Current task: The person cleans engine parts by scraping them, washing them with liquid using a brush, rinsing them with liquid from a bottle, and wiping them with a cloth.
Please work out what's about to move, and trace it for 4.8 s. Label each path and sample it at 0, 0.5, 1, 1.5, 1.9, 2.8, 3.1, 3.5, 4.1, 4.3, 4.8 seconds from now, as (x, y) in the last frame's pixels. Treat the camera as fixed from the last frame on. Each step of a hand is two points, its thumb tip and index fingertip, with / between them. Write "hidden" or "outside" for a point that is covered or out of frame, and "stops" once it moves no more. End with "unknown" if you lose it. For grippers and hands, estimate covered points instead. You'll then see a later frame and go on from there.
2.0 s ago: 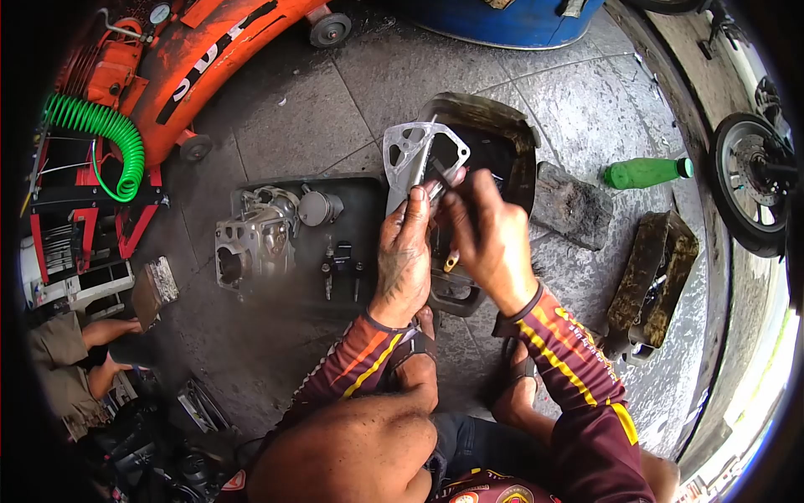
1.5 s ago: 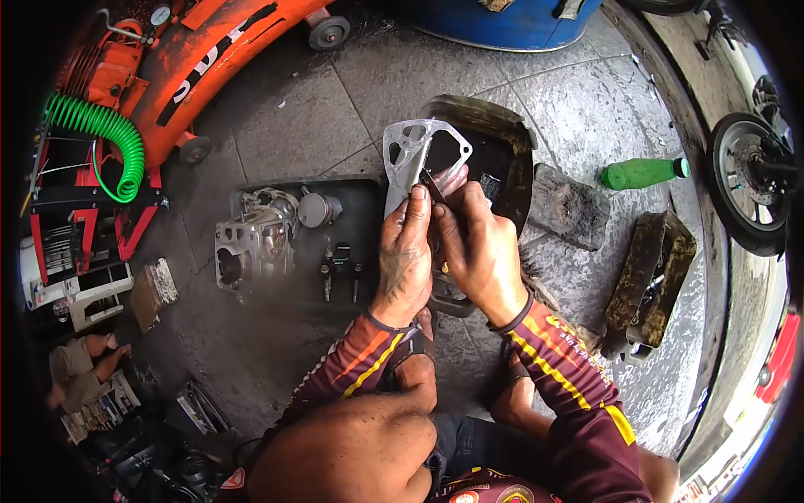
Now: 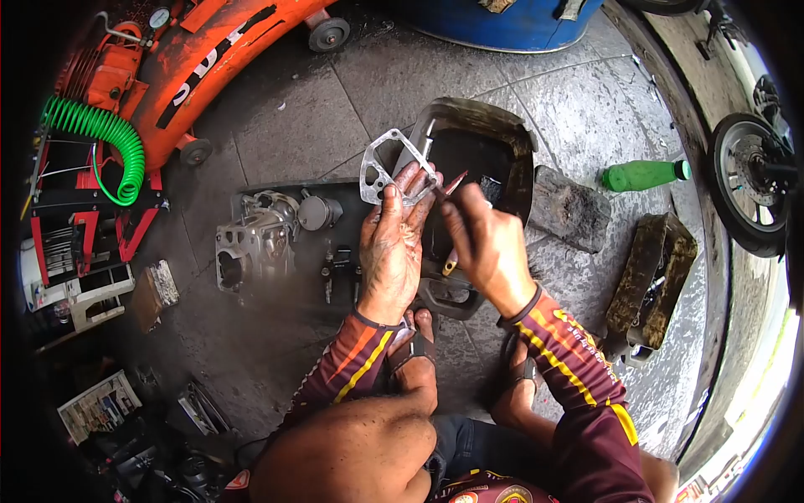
silver metal gasket: (397, 170) (396, 170) (400, 176) (402, 175) (404, 176) (420, 170) (432, 178) (411, 184) (403, 188) (404, 189) (398, 181)
flat metal scraper blade: (438, 194) (442, 191) (439, 197) (438, 197) (446, 185) (479, 170) (495, 156) (446, 190) (433, 199) (444, 195) (452, 189)
left hand: (387, 185)/(418, 168) (389, 187)/(418, 167) (392, 192)/(418, 169) (393, 191)/(425, 169) (395, 192)/(428, 173) (411, 193)/(438, 168) (433, 202)/(456, 196) (411, 195)/(439, 190) (409, 197)/(438, 188) (404, 201)/(431, 193) (401, 193)/(428, 187)
right hand: (450, 210)/(463, 209) (451, 209)/(465, 210) (445, 213)/(451, 204) (441, 215)/(456, 212) (450, 207)/(463, 204) (461, 189)/(469, 193) (479, 177)/(489, 167) (454, 207)/(464, 200) (444, 216)/(452, 206) (448, 209)/(461, 208) (460, 201)/(469, 200)

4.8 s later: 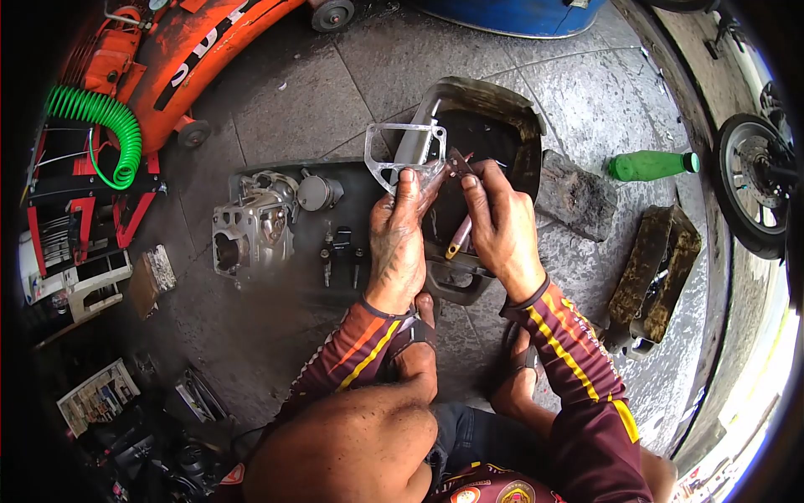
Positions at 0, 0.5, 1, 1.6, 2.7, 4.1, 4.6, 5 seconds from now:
silver metal gasket: (404, 157) (406, 163) (416, 160) (431, 160) (434, 155) (454, 176) (411, 174) (454, 187)
flat metal scraper blade: (460, 167) (451, 174) (460, 170) (450, 163) (530, 133) (589, 202) stops
paintbrush with yellow-tipped handle: (461, 234) (461, 234) (461, 234) (461, 234) (461, 234) (461, 234) (465, 213) (512, 148)
left hand: (408, 169)/(435, 165) (404, 174)/(434, 172) (414, 173)/(447, 176) (426, 179)/(449, 165) (419, 176)/(435, 176) (424, 160)/(455, 143) (378, 158)/(414, 141) (427, 159)/(456, 154)
right hand: (469, 179)/(478, 179) (460, 187)/(468, 192) (466, 186)/(471, 178) (457, 179)/(462, 175) (536, 150)/(546, 150) (559, 199)/(558, 193) (474, 217)/(460, 203) (516, 152)/(523, 144)

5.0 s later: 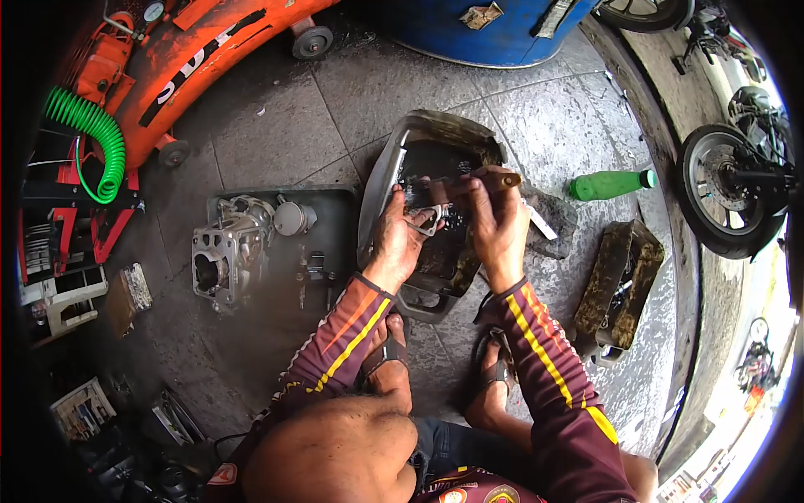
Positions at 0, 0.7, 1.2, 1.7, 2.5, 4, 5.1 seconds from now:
silver metal gasket: (421, 214) (405, 210) (397, 202) (402, 208) (398, 205) (407, 216) (397, 213)
paintbrush with yellow-tipped handle: (462, 187) (470, 185) (445, 202) (440, 191) (478, 187) (438, 195) (467, 178)
left hand: (396, 188)/(423, 183) (379, 192)/(409, 183) (354, 187)/(402, 171) (372, 189)/(399, 174) (366, 194)/(398, 185) (371, 188)/(411, 180) (360, 186)/(405, 182)
right hand: (477, 182)/(483, 174) (482, 178)/(488, 172) (452, 194)/(458, 187) (458, 184)/(459, 174) (491, 184)/(495, 177) (449, 189)/(455, 179) (484, 172)/(487, 163)

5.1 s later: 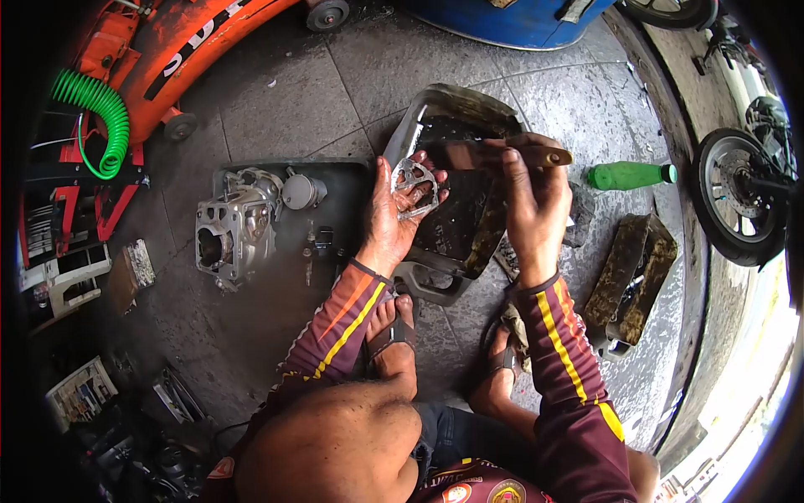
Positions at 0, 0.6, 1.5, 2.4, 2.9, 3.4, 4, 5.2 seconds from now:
silver metal gasket: (413, 189) (415, 185) (432, 185) (480, 170) (447, 191) (434, 184) (444, 166) (439, 162)
paintbrush with yellow-tipped handle: (492, 155) (491, 164) (439, 233) stops
green plastic bottle: (629, 175) (629, 175) (629, 175) (629, 175) (629, 175) (638, 135) (545, 170) (563, 176)
left hand: (376, 159)/(423, 157) (373, 157)/(423, 150) (413, 164)/(443, 137) (420, 165)/(438, 172) (424, 163)/(455, 158) (390, 149)/(436, 143) (414, 132)/(464, 139) (444, 154)/(464, 142)
right hand: (511, 149)/(514, 141) (504, 160)/(510, 150) (465, 189)/(472, 169) (514, 171)/(519, 171) (624, 187)/(637, 199) (615, 152)/(639, 139) (584, 203)/(592, 159) (608, 217)/(610, 164)

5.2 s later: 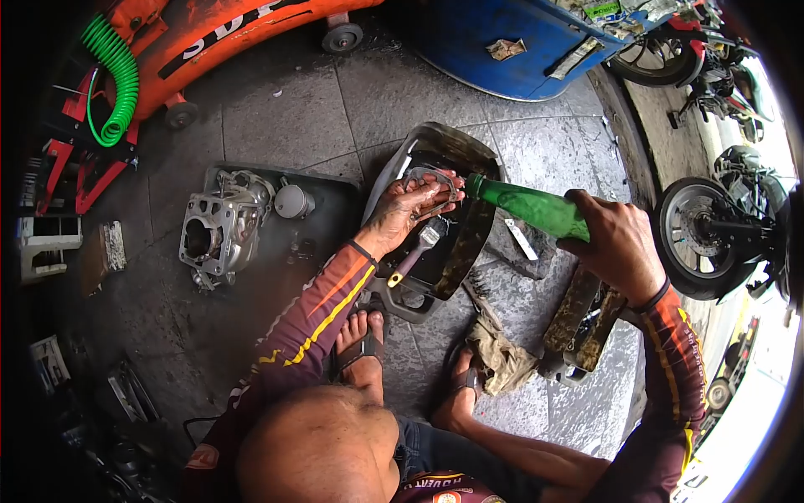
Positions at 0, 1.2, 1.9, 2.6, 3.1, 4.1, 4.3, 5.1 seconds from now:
silver metal gasket: (430, 190) (443, 198) (426, 205) (450, 216) (465, 213) hidden hidden (457, 233)
green plastic bottle: (534, 209) (538, 238) (520, 251) (517, 238) (528, 240) (553, 263) (548, 255) (551, 266)
left hand: (436, 183)/(453, 175) (445, 187)/(454, 184) (435, 207)/(439, 200) (431, 235)/(456, 225) (445, 223)/(475, 211) (455, 244)/(489, 228) (458, 250)/(483, 230) (447, 241)/(458, 231)
right hand: (569, 243)/(574, 201) (575, 272)/(576, 227) (538, 292)/(551, 249) (546, 273)/(545, 239) (554, 276)/(555, 240) (576, 290)/(582, 258) (572, 280)/(577, 247) (571, 294)/(578, 258)

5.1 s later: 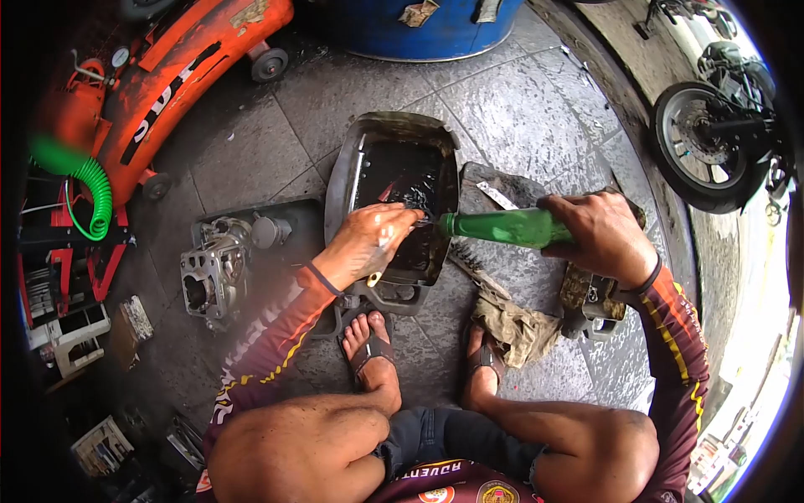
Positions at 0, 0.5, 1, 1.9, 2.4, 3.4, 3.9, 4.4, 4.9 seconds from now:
silver metal gasket: (415, 216) (396, 194) (391, 201) (398, 202) (418, 219) hidden hidden (499, 279) hidden
green plastic bottle: (509, 228) (560, 175) (570, 161) stops
dirty beige cloth: (516, 331) (516, 331) (516, 331) (512, 325) (514, 317) (547, 278) (503, 271) (511, 269) (486, 286)
left hand: (406, 228)/(415, 214) (389, 186)/(384, 187) (385, 195)/(380, 191) (397, 195)/(388, 190) (412, 217)/(400, 214) (493, 290)/(507, 288) (459, 239)/(505, 249) (487, 263)/(477, 266) (495, 279)/(486, 272)
right hand: (553, 251)/(551, 207) (547, 211)/(568, 169) (541, 169)/(570, 156) (501, 333)/(505, 316) (526, 313)/(529, 300) (591, 271)/(598, 251) (521, 298)/(536, 295) (583, 260)/(543, 253) (508, 273)/(513, 266)

